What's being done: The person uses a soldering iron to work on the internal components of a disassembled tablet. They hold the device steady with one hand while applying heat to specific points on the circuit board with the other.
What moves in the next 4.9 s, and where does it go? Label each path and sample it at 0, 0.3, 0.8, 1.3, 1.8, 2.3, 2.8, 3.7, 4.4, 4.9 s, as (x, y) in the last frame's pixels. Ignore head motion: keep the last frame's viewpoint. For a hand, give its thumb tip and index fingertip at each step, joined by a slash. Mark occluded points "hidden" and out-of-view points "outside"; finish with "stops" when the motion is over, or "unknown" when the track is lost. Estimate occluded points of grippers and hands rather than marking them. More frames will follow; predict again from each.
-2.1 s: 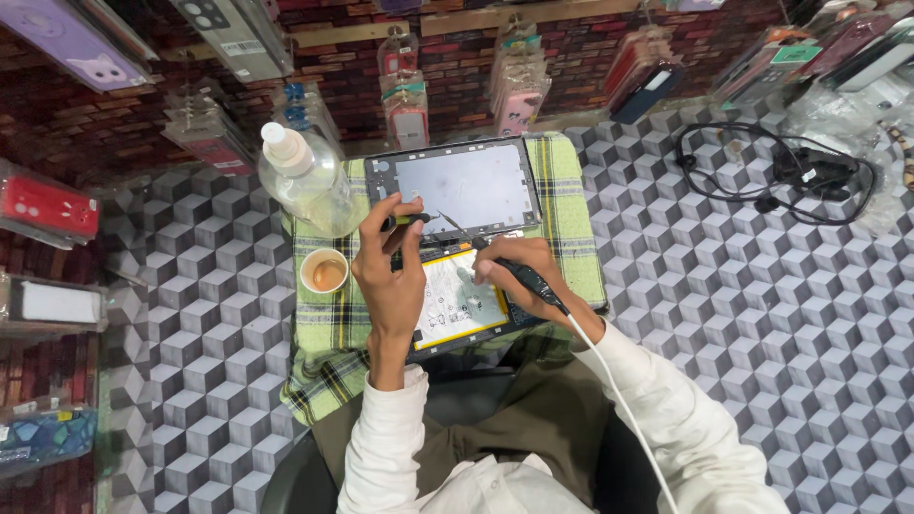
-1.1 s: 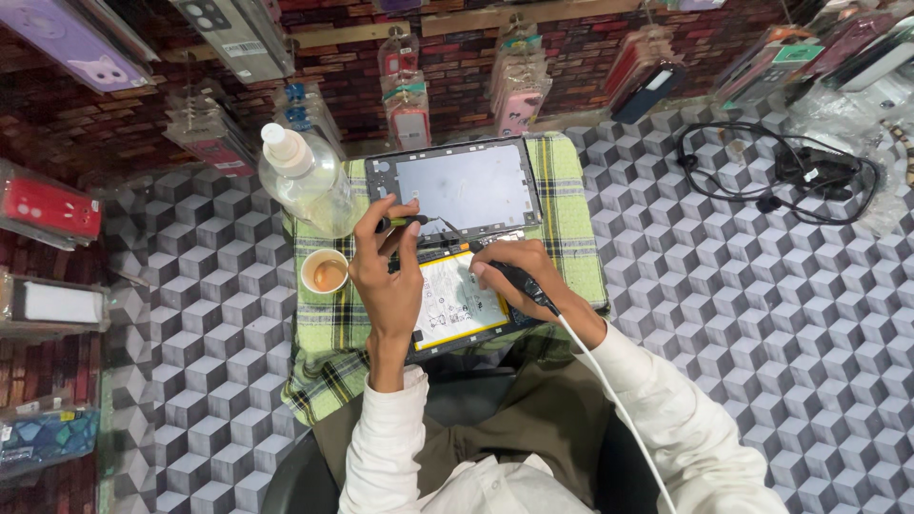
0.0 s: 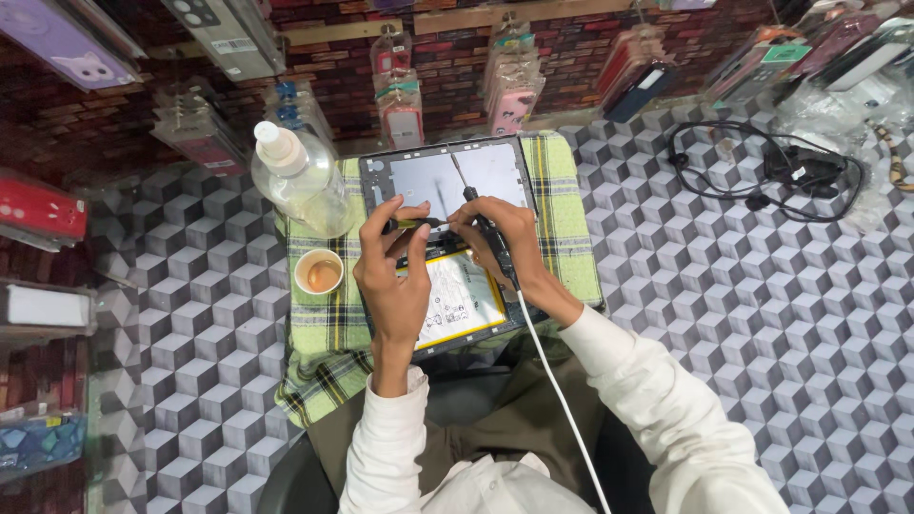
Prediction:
black soldering iron with white cord: (486, 228) (486, 224) (573, 243) (627, 301) (618, 316) (623, 310) (632, 318) (630, 321) (624, 323) (627, 316)
small black and yellow screwdriver: (416, 223) (410, 221) (419, 243) (473, 268) (477, 266) (469, 266) stops
left hand: (425, 230)/(398, 198) (419, 228)/(395, 199) (434, 251)/(411, 219) (483, 278)/(470, 242) (484, 276)/(476, 240) (483, 275)/(468, 236) (485, 277)/(462, 237) stops
right hand: (456, 229)/(459, 219) (464, 223)/(463, 213) (538, 219)/(537, 205) (593, 286)/(582, 270) (587, 305)/(578, 281) (583, 302)/(579, 291) (592, 306)/(589, 302) (586, 305)/(585, 305) (583, 305)/(584, 306) (589, 312)/(599, 305)

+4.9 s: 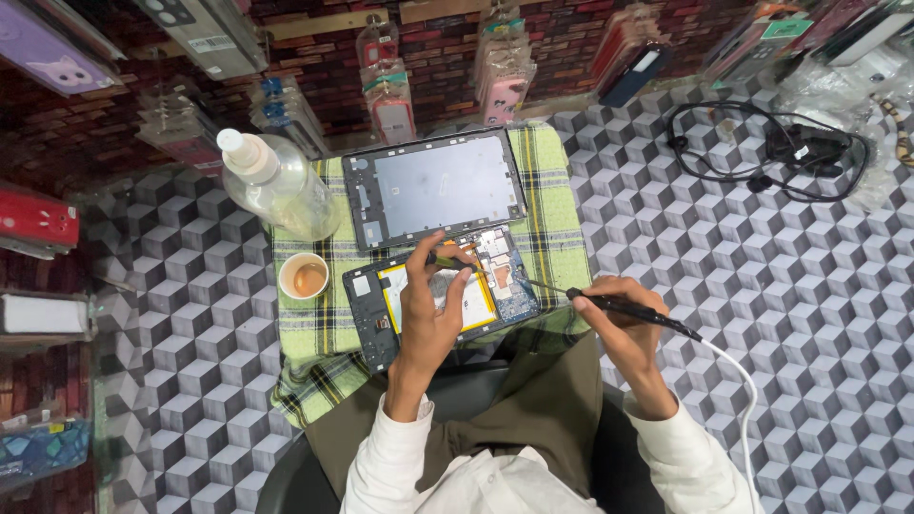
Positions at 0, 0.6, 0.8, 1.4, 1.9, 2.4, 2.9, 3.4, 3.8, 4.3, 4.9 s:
black soldering iron with white cord: (617, 304) (615, 329) (610, 337) (612, 342) (607, 340) (602, 339) (595, 342) (594, 347) stops
right hand: (578, 301)/(588, 293) (583, 311)/(589, 309) (579, 316)/(581, 310) (581, 322)/(584, 320) (577, 320)/(582, 320) (574, 319)/(579, 319) (568, 322)/(572, 321) (567, 326)/(576, 327) (565, 325)/(568, 324) (567, 332)/(576, 334) (567, 332)/(574, 332)

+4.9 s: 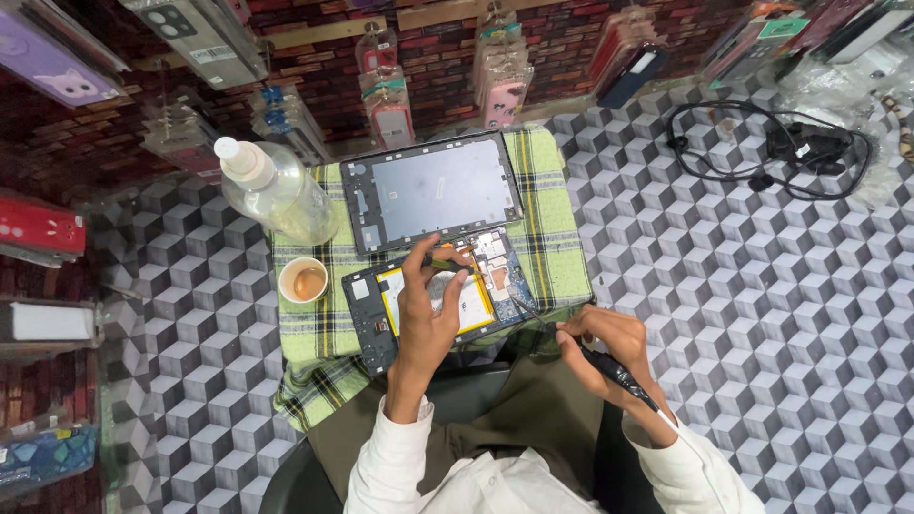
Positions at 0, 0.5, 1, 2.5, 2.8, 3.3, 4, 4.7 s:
black soldering iron with white cord: (590, 354) (588, 351) (590, 356) (575, 366) (578, 367) (581, 372) (612, 322) (604, 310)
right hand: (565, 335)/(572, 335) (561, 329)/(564, 326) (564, 336)/(571, 336) (546, 342)/(555, 343) (549, 346)/(559, 347) (551, 351)/(562, 351) (567, 312)/(573, 306) (557, 304)/(577, 316)

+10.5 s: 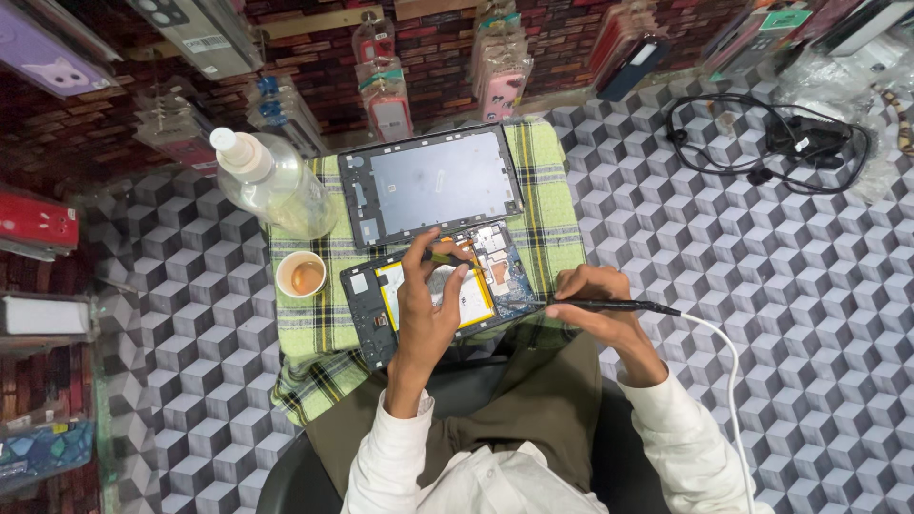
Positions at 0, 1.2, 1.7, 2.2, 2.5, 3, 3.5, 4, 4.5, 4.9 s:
right hand: (550, 308)/(567, 302) (572, 302)/(581, 310) stops

